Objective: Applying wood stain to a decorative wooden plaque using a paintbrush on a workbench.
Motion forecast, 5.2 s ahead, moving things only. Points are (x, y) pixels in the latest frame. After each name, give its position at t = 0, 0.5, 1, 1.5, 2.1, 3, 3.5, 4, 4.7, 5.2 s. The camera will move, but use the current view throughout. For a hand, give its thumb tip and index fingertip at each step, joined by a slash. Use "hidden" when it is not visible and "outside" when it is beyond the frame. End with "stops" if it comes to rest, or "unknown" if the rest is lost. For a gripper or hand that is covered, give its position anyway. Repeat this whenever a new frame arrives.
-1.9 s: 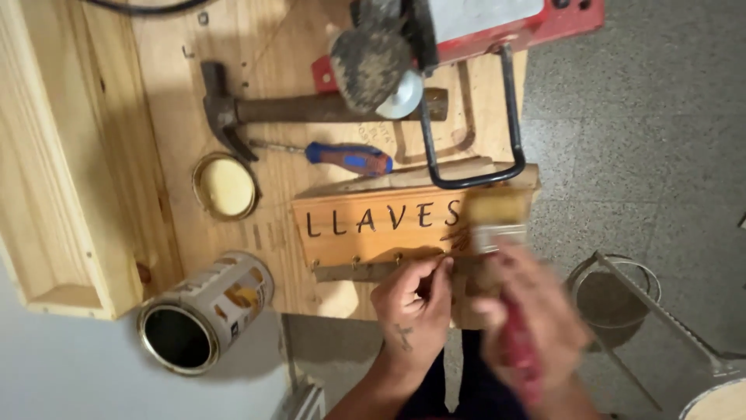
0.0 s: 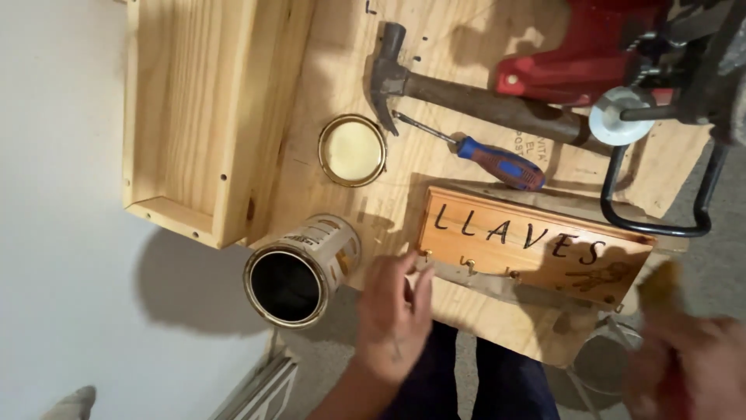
wooden LLAVES key-holder plaque: (534, 246) (526, 250) (515, 238) (511, 240) (518, 239) (523, 242) (521, 243) (530, 247) (524, 249) (524, 256)
red-handled paintbrush: (669, 344) (410, 285) (488, 274) (524, 304) (535, 358) (680, 312) (692, 339) (324, 273) outside outside
left hand: (434, 270)/(425, 260) (417, 268)/(416, 270) (417, 251)/(412, 261) (406, 246)/(405, 263) (418, 253)/(414, 252) (418, 251)/(416, 255) (421, 252)/(419, 258) (436, 266)/(432, 267) (430, 266)/(425, 282) (443, 332)/(436, 333)
right hand: (634, 358)/(658, 364) (367, 284)/(387, 263) (464, 268)/(473, 292) (511, 313)/(502, 321) (531, 404)/(535, 374) (677, 315)/(669, 284) (676, 326)/(690, 318) (310, 252)/(310, 268) outside outside

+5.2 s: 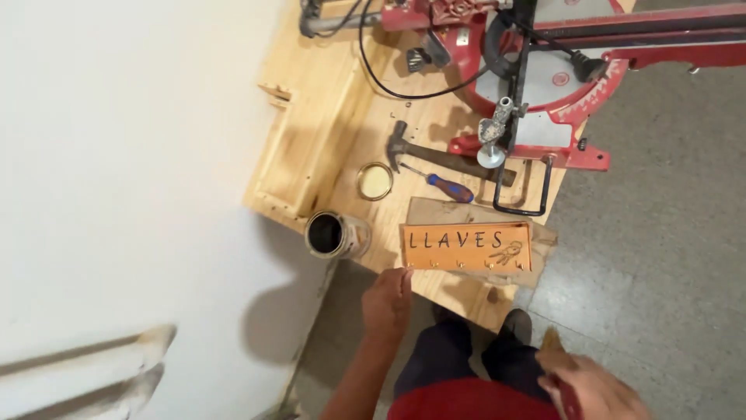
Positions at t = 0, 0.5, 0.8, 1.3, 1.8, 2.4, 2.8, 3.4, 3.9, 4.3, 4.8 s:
wooden LLAVES key-holder plaque: (466, 247) (466, 247) (466, 247) (466, 247) (466, 247) (466, 247) (463, 246) (465, 245) (493, 271) (504, 271) (526, 291)
red-handled paintbrush: (562, 383) (525, 398) (507, 368) (324, 298) (380, 316) (521, 346) (533, 316) (547, 363) outside outside (630, 417)
left hand: (407, 277)/(406, 284) outside outside/(488, 411) (332, 329)/(323, 343) (341, 355)/(354, 346) (380, 315)/(379, 319) (388, 269)/(389, 268) (398, 277)/(402, 273) (466, 311)/(460, 315) (519, 294)/(505, 297) (590, 324)/(600, 322)
right hand: (541, 380)/(547, 385) outside/(502, 369) (508, 408)/(475, 383) outside/(449, 402) (365, 357)/(366, 339) (492, 344)/(491, 345) (507, 311)/(508, 327) (520, 353)/(519, 375) outside outside (595, 402)/(586, 399)

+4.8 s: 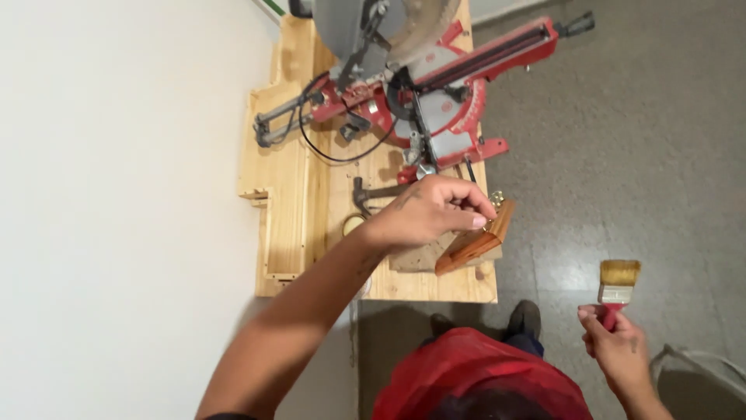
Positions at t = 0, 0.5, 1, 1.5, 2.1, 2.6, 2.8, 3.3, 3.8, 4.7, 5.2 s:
wooden LLAVES key-holder plaque: (476, 239) (489, 162) (469, 211) (451, 245) (447, 243) (451, 240) (452, 242) (464, 235) (469, 227) (591, 173) (727, 149)
red-handled paintbrush: (611, 310) (584, 244) (593, 247) (550, 260) (493, 233) (524, 246) (531, 253) (523, 248) (527, 248) (586, 296) (589, 289)
left hand: (484, 220)/(492, 219) (489, 134)/(482, 116) (443, 188)/(441, 180) (429, 234)/(427, 232) (428, 231)/(426, 230) (431, 230)/(432, 229) (431, 230)/(432, 230) (445, 223)/(445, 222) (454, 214)/(452, 216) (607, 151)/(601, 147) outside
right hand: (582, 311)/(579, 314) (566, 245)/(563, 251) (596, 274)/(605, 253) (580, 278)/(600, 274) (513, 245)/(530, 241) (545, 263)/(566, 255) (555, 269)/(575, 263) (540, 292)/(549, 303) (547, 298)/(555, 312) (586, 298)/(589, 298) unknown

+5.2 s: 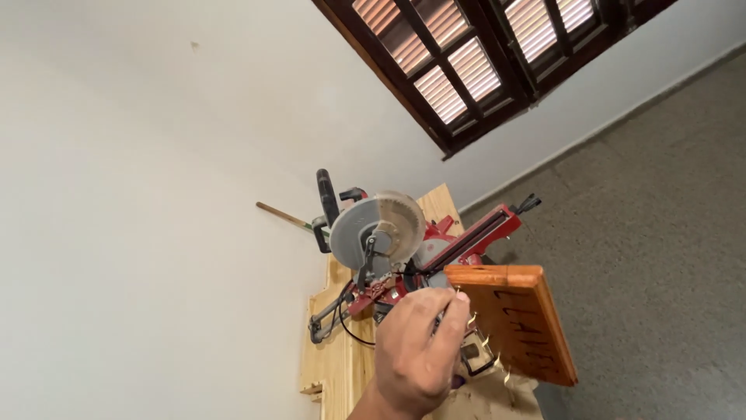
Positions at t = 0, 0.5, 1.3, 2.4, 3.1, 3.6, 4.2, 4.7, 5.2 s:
wooden LLAVES key-holder plaque: (515, 321) (517, 321) (490, 303) (455, 393) (463, 396) stops
red-handled paintbrush: outside outside outside (517, 417) (516, 411) (516, 415) (512, 414) (516, 412) (528, 408)
left hand: (460, 306)/(462, 299) (462, 300)/(459, 298) (418, 286)/(415, 287) (429, 404)/(432, 417) (451, 413)/outside (456, 413)/outside (455, 412)/outside (453, 404)/(452, 417) (446, 401)/(447, 415)

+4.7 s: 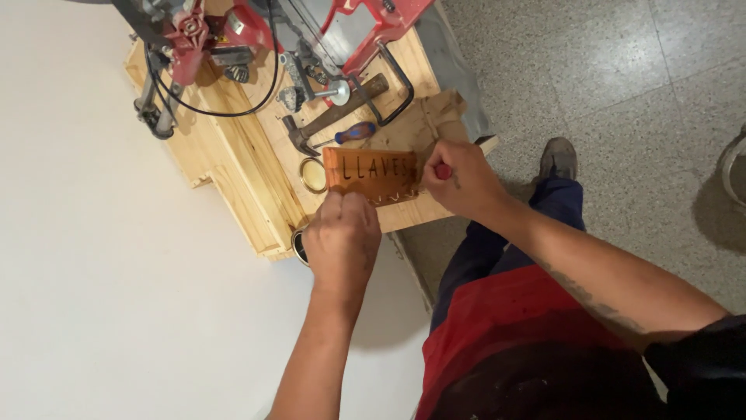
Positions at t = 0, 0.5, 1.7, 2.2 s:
red-handled paintbrush: (435, 170) (449, 162) (461, 170) (477, 164)
left hand: (354, 202)/(355, 220) (344, 201)/(348, 218) (334, 212)/(326, 209) (331, 212)/(323, 217)
right hand: (427, 165)/(433, 172) (445, 156)/(449, 160) (452, 175)/(457, 173) (460, 160)/(468, 167)

